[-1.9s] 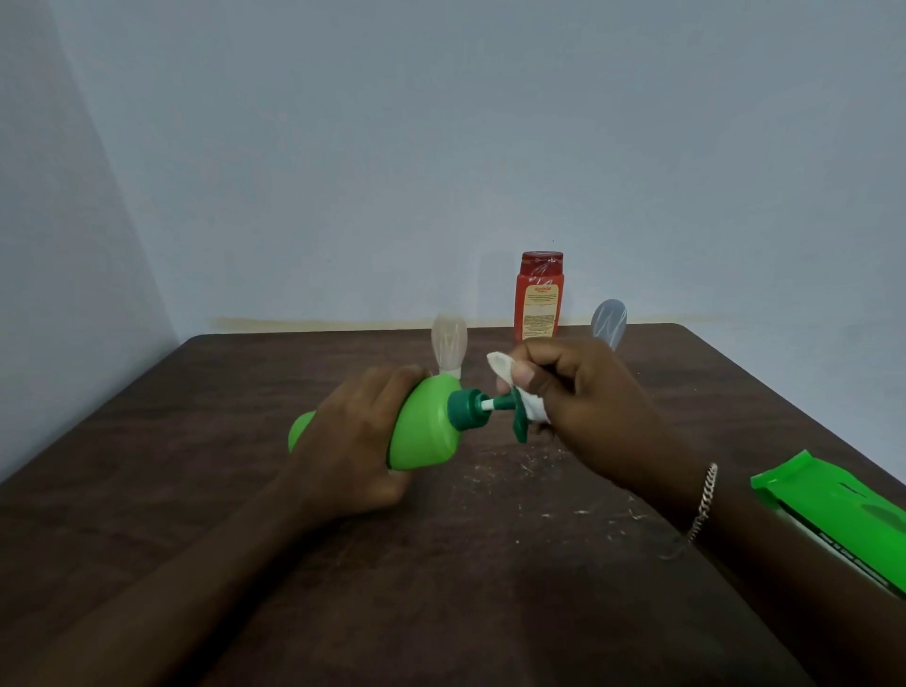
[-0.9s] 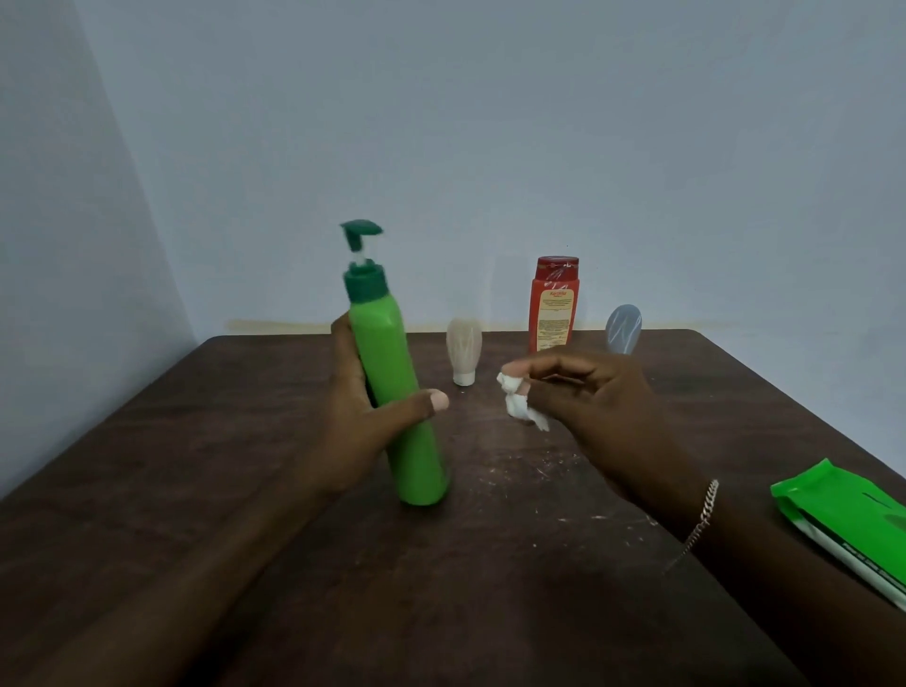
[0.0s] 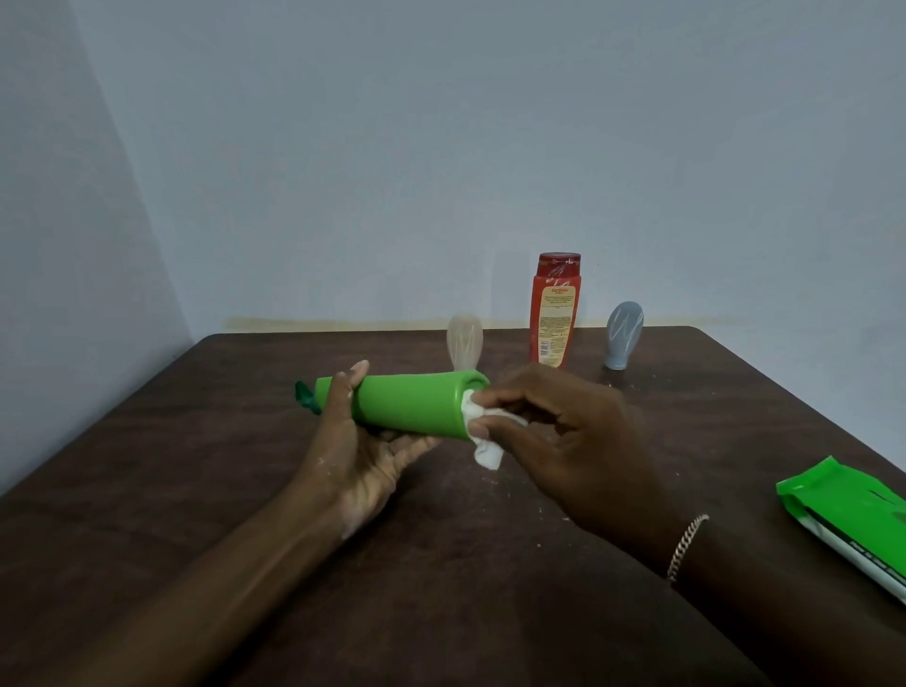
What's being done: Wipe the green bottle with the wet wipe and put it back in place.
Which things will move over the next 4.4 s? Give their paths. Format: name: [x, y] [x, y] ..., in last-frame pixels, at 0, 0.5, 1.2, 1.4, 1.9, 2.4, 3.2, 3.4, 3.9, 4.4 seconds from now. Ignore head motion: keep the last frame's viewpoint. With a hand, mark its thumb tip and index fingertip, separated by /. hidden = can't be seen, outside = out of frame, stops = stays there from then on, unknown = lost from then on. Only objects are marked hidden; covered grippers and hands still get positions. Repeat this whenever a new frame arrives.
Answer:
green pump bottle: [398, 401] [401, 400] [403, 404] [399, 406] [390, 396] [396, 400] [388, 402] [398, 382] [704, 252] [717, 293]
white wet wipe: [481, 429] [500, 447] [477, 400] [517, 404] [504, 447] [520, 378] [529, 400] [596, 376] [678, 379] [688, 380]
left hand: [376, 360]/[405, 384] [379, 361]/[396, 376] [387, 366]/[406, 380] [380, 369]/[397, 381] [371, 363]/[383, 373] [379, 368]/[391, 376] [374, 374]/[387, 378] [394, 353]/[407, 345] [763, 201]/[741, 202] [746, 278]/[721, 252]
right hand: [481, 420]/[481, 393] [494, 427]/[494, 418] [494, 400]/[480, 371] [508, 388]/[500, 376] [500, 431]/[486, 437] [529, 377]/[521, 365] [534, 408]/[529, 400] [597, 369]/[601, 363] [673, 395]/[670, 375] [687, 389]/[691, 375]

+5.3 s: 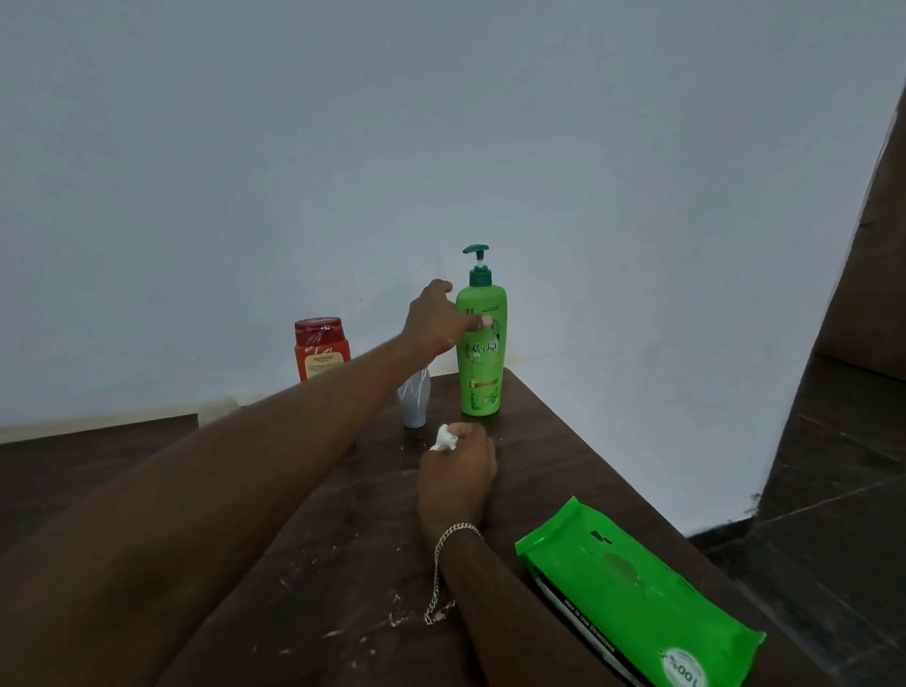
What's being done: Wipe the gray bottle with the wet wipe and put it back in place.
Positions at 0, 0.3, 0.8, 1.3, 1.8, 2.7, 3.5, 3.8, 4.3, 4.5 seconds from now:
white wet wipe: [444, 439] [450, 436] [449, 439] [450, 441] [405, 446] [284, 526] [250, 544] [225, 550] [242, 554] [210, 560]
small gray bottle: [413, 398] [413, 398] [413, 384] [413, 390] [296, 468] [254, 534] [244, 539] [225, 549] [236, 540] [216, 550]
left hand: [489, 323]/[451, 292] [444, 390]/[430, 376] [449, 412]/[401, 395] [427, 418]/[393, 397] [294, 516]/[279, 465] [226, 563]/[213, 533] [221, 573]/[205, 548] [220, 573]/[198, 553] stops
right hand: [444, 452]/[446, 432] [446, 437]/[447, 430] [445, 454]/[449, 431] [446, 455]/[451, 433] [399, 439]/[401, 440] [269, 510]/[277, 494] [243, 535]/[244, 518] [220, 545]/[218, 526] [240, 554]/[231, 536] [200, 571]/[195, 545]

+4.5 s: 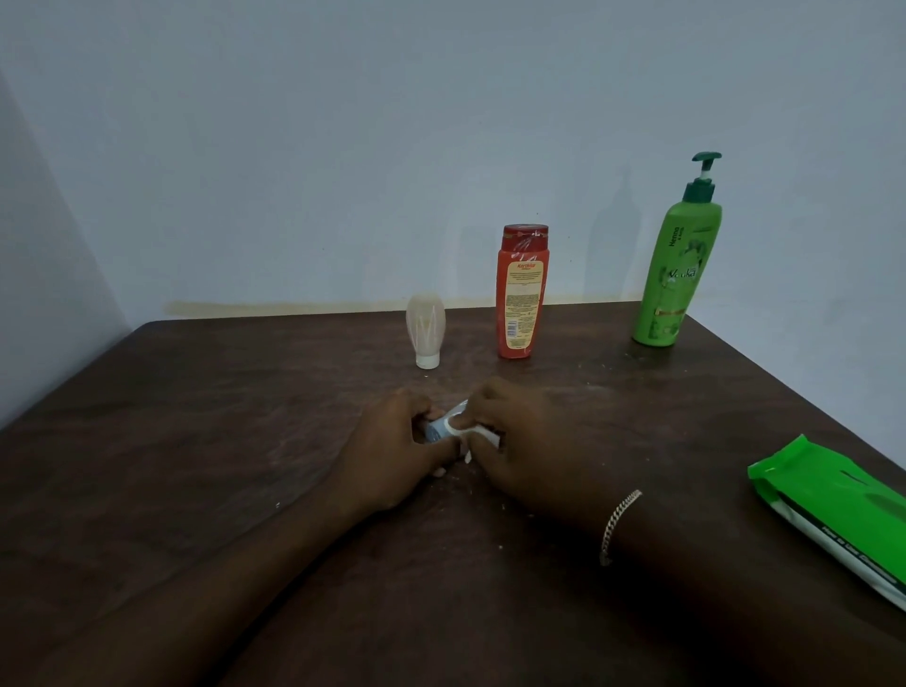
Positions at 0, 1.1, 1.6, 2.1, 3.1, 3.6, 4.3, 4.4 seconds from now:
white wet wipe: [464, 429] [514, 419] [490, 419] [510, 409] [528, 408] [482, 410] [483, 411] [515, 395]
small gray bottle: [442, 425] [470, 421] [464, 421] [469, 419] [481, 420] [466, 428] [458, 431] [478, 423]
right hand: [459, 436]/[449, 415] [517, 406]/[512, 398] [490, 407]/[481, 392] [515, 389]/[507, 379] [532, 389]/[515, 381] [477, 402]/[476, 402] [470, 404]/[470, 404] [505, 389]/[497, 385]

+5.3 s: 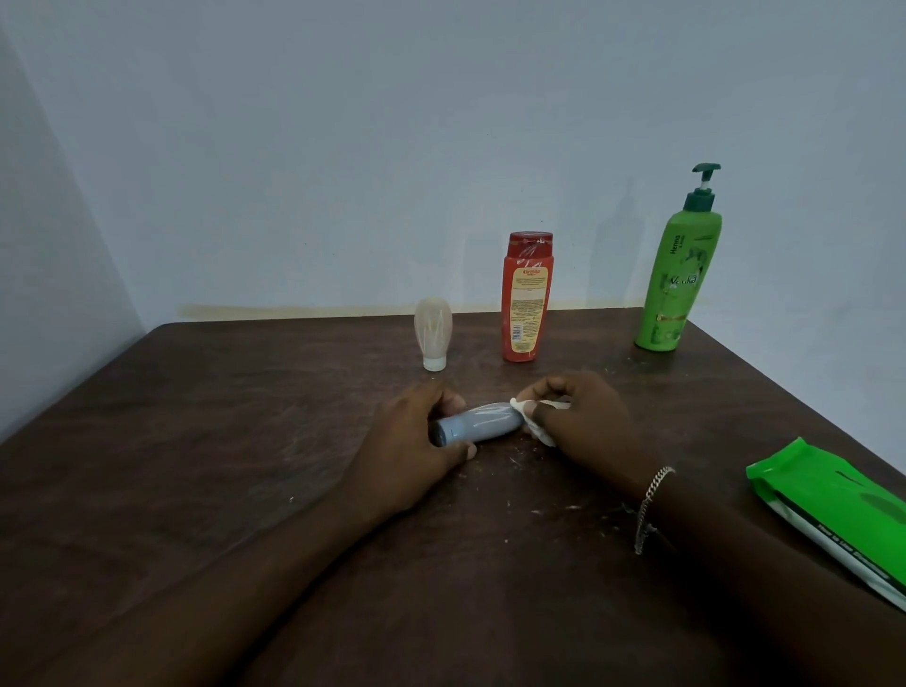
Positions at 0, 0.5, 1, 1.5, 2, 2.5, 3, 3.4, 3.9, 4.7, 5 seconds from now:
white wet wipe: [532, 416] [522, 420] [504, 425] [516, 423] [495, 428] [502, 414] [503, 413] [535, 414] [521, 394] [491, 422] [545, 375]
small gray bottle: [477, 424] [473, 420] [470, 421] [476, 422] [468, 425] [475, 423] [475, 423] [491, 421] [490, 414] [478, 375] [490, 382]
left hand: [476, 445]/[464, 407] [478, 438]/[451, 424] [480, 439]/[453, 423] [480, 446]/[459, 419] [476, 444]/[459, 417] [476, 448]/[469, 420] [475, 448]/[467, 421] [472, 451]/[467, 423] [463, 447]/[468, 414] [475, 410]/[445, 383] [479, 417]/[456, 382]
right hand: [520, 399]/[519, 406] [515, 404]/[508, 389] [498, 408]/[489, 396] [509, 404]/[501, 396] [493, 409]/[488, 401] [499, 399]/[489, 390] [495, 398]/[490, 384] [530, 395]/[517, 385] [520, 392]/[507, 379] [491, 416]/[483, 403] [547, 365]/[540, 358]

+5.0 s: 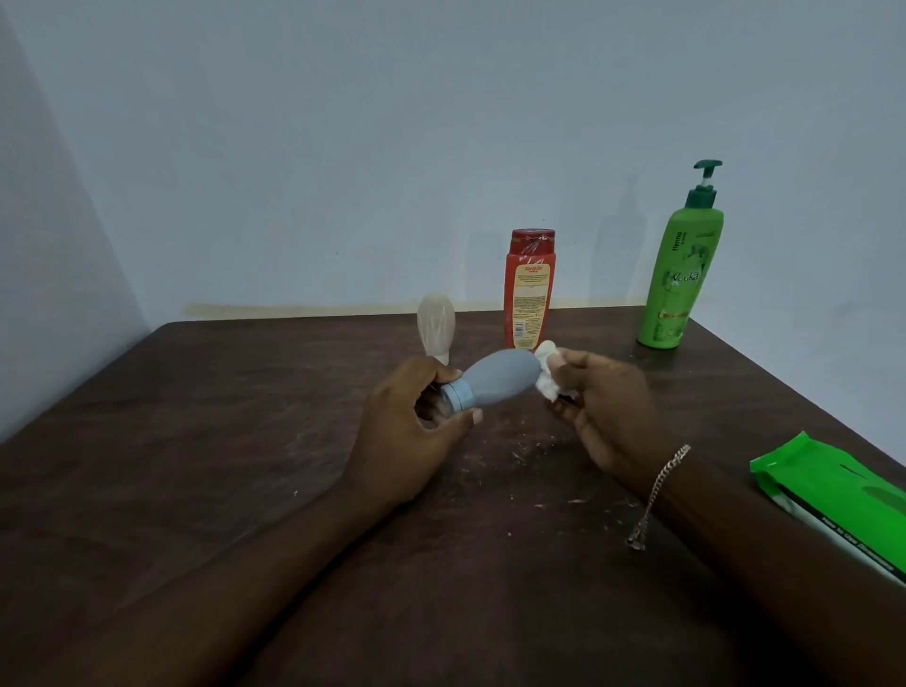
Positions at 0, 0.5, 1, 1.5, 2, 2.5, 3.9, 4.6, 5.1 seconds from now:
white wet wipe: [546, 371] [475, 448] [480, 394] [481, 412] [500, 407] [487, 416] [518, 437] [529, 439] [531, 444]
small gray bottle: [493, 378] [464, 379] [459, 411] [478, 436] [482, 440] [458, 388] [456, 421] [464, 427] [464, 426]
left hand: [482, 412]/[458, 378] [473, 386]/[462, 355] [479, 424]/[463, 418] [482, 449]/[473, 423] [481, 459]/[480, 430] [457, 415]/[445, 389] [458, 435]/[472, 419] stops
right hand: [549, 362]/[542, 354] [470, 429]/[457, 420] [495, 402]/[479, 379] [489, 428]/[482, 409] [503, 395]/[488, 398] [485, 401]/[474, 398] [502, 414]/[499, 407] [509, 419]/[507, 414] [512, 426]/[509, 421]

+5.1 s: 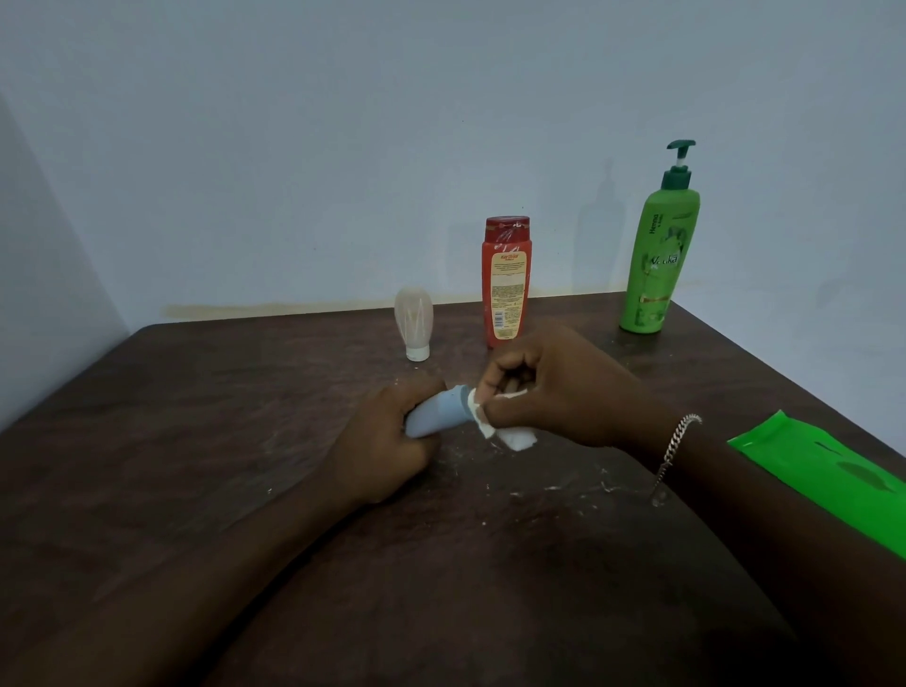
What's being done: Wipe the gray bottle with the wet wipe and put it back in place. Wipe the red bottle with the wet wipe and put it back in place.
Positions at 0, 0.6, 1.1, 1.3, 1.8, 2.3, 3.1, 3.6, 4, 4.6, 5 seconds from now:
white wet wipe: [501, 426] [588, 347] [632, 339] [638, 337] [635, 340] [635, 340] [630, 340] [629, 340] [624, 343] [584, 349] [542, 371]
small gray bottle: [437, 412] [442, 379] [544, 303] [618, 264] [598, 299] [595, 306] [591, 299] stops
red shampoo bottle: [505, 282] [505, 282] [505, 282] [505, 282] [505, 282] [505, 282] [510, 285] [508, 283] [507, 309] [478, 387] [465, 394]
left hand: [432, 427]/[452, 408] [456, 378]/[444, 391] [549, 316]/[533, 281] [607, 259]/[623, 226] [593, 269]/[612, 271] [593, 282]/[615, 265] [482, 243]/[540, 231] [476, 240]/[518, 230] [475, 318]/[482, 272] [462, 422]/[428, 360] [447, 434]/[411, 376]
right hand: [481, 409]/[479, 404] [595, 327]/[595, 338] [630, 337]/[633, 333] [643, 335]/[642, 333] [641, 342]/[638, 334] [640, 343]/[638, 335] [635, 342]/[634, 339] [632, 340]/[631, 339] [626, 339]/[627, 337] [574, 334]/[573, 341] [551, 363]/[537, 352]

